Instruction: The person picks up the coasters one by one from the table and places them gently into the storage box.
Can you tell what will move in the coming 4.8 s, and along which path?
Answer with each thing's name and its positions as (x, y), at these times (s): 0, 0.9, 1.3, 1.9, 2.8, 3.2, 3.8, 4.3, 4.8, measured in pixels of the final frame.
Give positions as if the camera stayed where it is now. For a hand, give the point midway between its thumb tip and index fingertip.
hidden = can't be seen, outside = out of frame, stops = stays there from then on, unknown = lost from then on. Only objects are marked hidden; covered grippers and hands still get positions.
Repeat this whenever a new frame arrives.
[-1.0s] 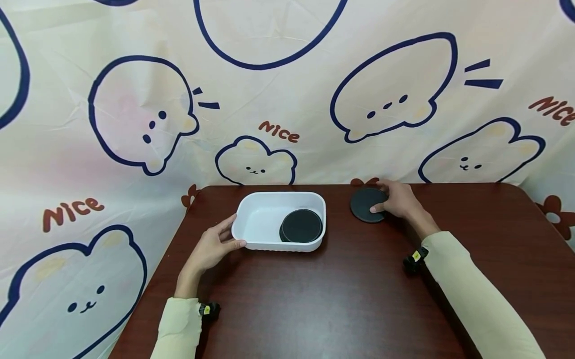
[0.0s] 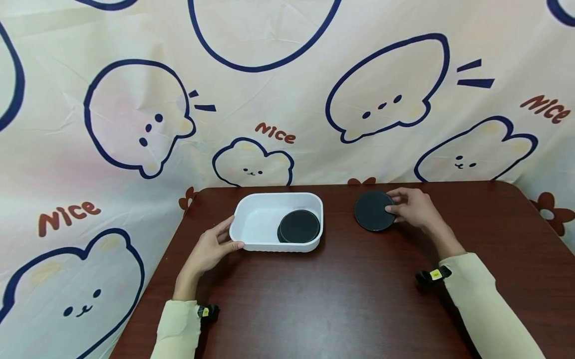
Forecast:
round black coaster: (375, 210) (377, 210) (378, 207) (371, 207) (346, 209) (334, 209) (315, 211) (304, 217) (302, 218)
right hand: (380, 201) (388, 203) (389, 201) (382, 203) (358, 204) (346, 204) (327, 205) (315, 208) (310, 207)

